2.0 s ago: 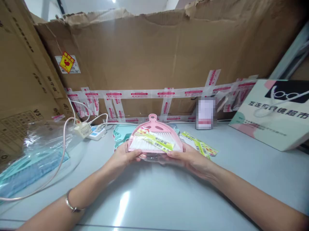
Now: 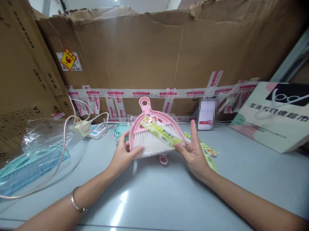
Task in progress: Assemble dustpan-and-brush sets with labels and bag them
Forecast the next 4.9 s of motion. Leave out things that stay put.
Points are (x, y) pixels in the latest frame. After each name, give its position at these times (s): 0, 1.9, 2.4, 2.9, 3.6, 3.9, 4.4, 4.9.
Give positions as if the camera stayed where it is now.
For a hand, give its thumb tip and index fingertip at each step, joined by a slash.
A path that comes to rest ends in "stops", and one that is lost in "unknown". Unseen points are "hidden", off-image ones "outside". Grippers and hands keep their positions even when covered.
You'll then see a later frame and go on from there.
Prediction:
bagged pink dustpan-and-brush set: (154, 133) hidden hidden (293, 164) stops
teal dustpan: (122, 131) (122, 131) (131, 130) (142, 131) (161, 144) (156, 162) (153, 161) (150, 160)
teal brush with blue bristles: hidden (165, 132) (165, 132) (165, 132) (165, 132) (165, 132) (168, 133) (163, 144)
left hand: (143, 145)/(132, 132) (122, 130)/(129, 132) (123, 136)/(122, 139) (100, 122)/(103, 125) (139, 141)/(137, 130) (142, 148)/(146, 144) (138, 149)/(144, 140) (139, 142)/(144, 138)

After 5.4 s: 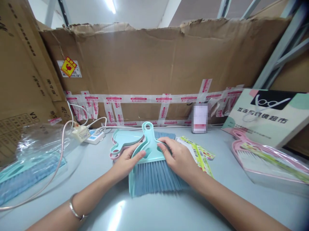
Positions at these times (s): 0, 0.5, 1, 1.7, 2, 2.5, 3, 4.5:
teal dustpan: (152, 168) (157, 171) (156, 167) (156, 170) (159, 175) (160, 179) (159, 181) (151, 164)
teal brush with blue bristles: (154, 164) (157, 167) (155, 161) (155, 165) (158, 169) (159, 173) (158, 175) (149, 159)
yellow-green label card: (202, 162) (202, 162) (202, 162) (202, 162) (202, 162) (202, 162) (202, 162) (183, 160)
left hand: (146, 150)/(148, 142) (149, 154)/(151, 145) (145, 150)/(147, 142) (148, 151)/(151, 148) (152, 155)/(152, 160) (153, 157)/(146, 167) (152, 157)/(140, 167) (143, 146)/(144, 146)
right hand: (160, 145)/(157, 144) (161, 145)/(163, 133) (163, 148)/(156, 142) (160, 148)/(157, 148) (157, 152)/(155, 156) (154, 146)/(151, 150) (151, 142)/(150, 147) (194, 136)/(189, 139)

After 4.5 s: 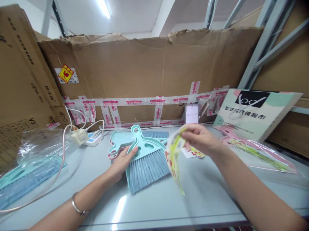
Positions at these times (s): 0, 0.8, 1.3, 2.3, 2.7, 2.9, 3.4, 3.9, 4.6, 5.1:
teal dustpan: (146, 162) (145, 150) (146, 154) (149, 155) (149, 157) (148, 157) (155, 155) (156, 151) (168, 140) (153, 158)
teal brush with blue bristles: (145, 157) (144, 148) (145, 151) (147, 153) (147, 154) (147, 154) (153, 152) (155, 148) (166, 137) (152, 156)
yellow-green label card: (174, 156) (144, 153) (144, 153) (149, 157) (149, 157) (148, 157) (154, 154) (156, 151) (167, 139) (154, 154)
clear plastic bag: (40, 142) (40, 142) (40, 142) (40, 142) (40, 142) (40, 142) (40, 142) (47, 126) (125, 135) (139, 127)
left hand: (138, 145)/(140, 146) (141, 150)/(139, 144) (140, 150)/(136, 145) (144, 155)/(136, 145) (143, 153)/(137, 146) (144, 154)/(138, 146) (63, 124)/(61, 124) (33, 132)/(38, 131) (127, 150)/(127, 148) (131, 140)/(132, 141)
right hand: (180, 134)/(178, 137) (159, 159)/(159, 143) (152, 165)/(147, 157) (152, 155)/(150, 152) (152, 154)/(150, 149) (151, 155)/(149, 150) (154, 154)/(154, 147) (157, 149)/(158, 141) (167, 140)/(168, 132) (157, 152)/(154, 147)

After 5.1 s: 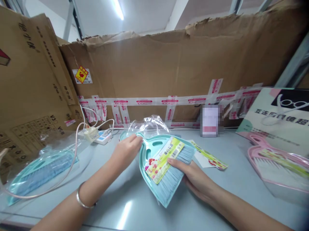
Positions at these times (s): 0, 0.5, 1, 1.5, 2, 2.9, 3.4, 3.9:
teal dustpan: (163, 164) (168, 151) (168, 150) (158, 149) (158, 152) (161, 138) (159, 135) (158, 134)
teal brush with blue bristles: (162, 161) (167, 148) (166, 146) (158, 147) (157, 150) (161, 136) (158, 133) (157, 132)
yellow-green label card: (165, 160) (169, 152) (169, 149) (158, 149) (161, 155) (162, 139) (160, 138) (158, 140)
clear plastic bag: (149, 128) (157, 131) (159, 132) (156, 140) (158, 148) (160, 142) (158, 138) (157, 136)
left hand: (139, 141)/(140, 142) (150, 155)/(156, 151) (153, 151)/(152, 144) (150, 155)/(149, 147) (149, 150)/(148, 150) (146, 164)/(141, 132) (145, 153)/(144, 144) (143, 149)/(141, 151)
right hand: (168, 158)/(164, 152) (169, 153)/(168, 144) (170, 152)/(170, 143) (179, 144)/(183, 145) (174, 151)/(169, 148) (175, 146)/(177, 152) (175, 146)/(173, 149) (175, 149)/(176, 151)

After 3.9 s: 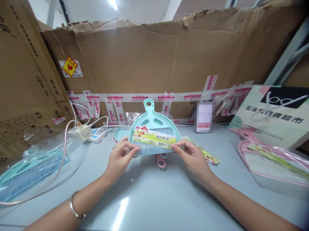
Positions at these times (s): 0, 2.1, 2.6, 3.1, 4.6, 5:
teal dustpan: (153, 132) hidden hidden (278, 160) stops
teal brush with blue bristles: (153, 130) hidden hidden (277, 157) stops
yellow-green label card: (154, 138) hidden hidden (284, 165) stops
clear plastic bag: (153, 133) hidden hidden (281, 165) stops
teal dustpan: (122, 134) (122, 134) (129, 137) (139, 138) (151, 159) (154, 160)
teal brush with blue bristles: hidden (162, 142) (162, 142) (162, 142) (167, 135) (203, 109)
left hand: (138, 148)/(136, 150) (132, 142)/(132, 139) (123, 146)/(124, 145) (113, 134)/(119, 137) (138, 149)/(139, 139) (139, 150)/(139, 136)

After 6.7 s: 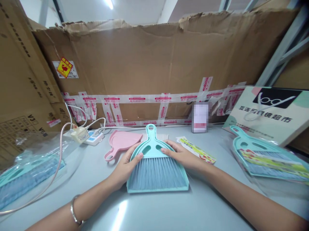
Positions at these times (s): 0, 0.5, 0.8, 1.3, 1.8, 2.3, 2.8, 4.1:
teal dustpan: (156, 164) (159, 170) (159, 170) (153, 163) (149, 158) (149, 158) (149, 157) (147, 149)
teal brush with blue bristles: (155, 160) (159, 165) (158, 166) (153, 158) (148, 153) (149, 153) (148, 152) (145, 145)
yellow-green label card: (197, 150) (197, 150) (197, 150) (197, 150) (197, 150) (199, 153) (195, 136) (152, 153)
left hand: (143, 153)/(143, 142) (149, 159)/(151, 148) (149, 159)/(150, 148) (142, 151)/(143, 143) (138, 148)/(138, 140) (138, 148)/(138, 141) (138, 147)/(139, 142) (143, 152)/(133, 137)
right hand: (161, 148)/(160, 149) (156, 145)/(153, 148) (154, 146)/(155, 150) (159, 156)/(156, 147) (193, 151)/(198, 146) (196, 154)/(196, 145) (190, 130)/(191, 126) (153, 152)/(155, 162)

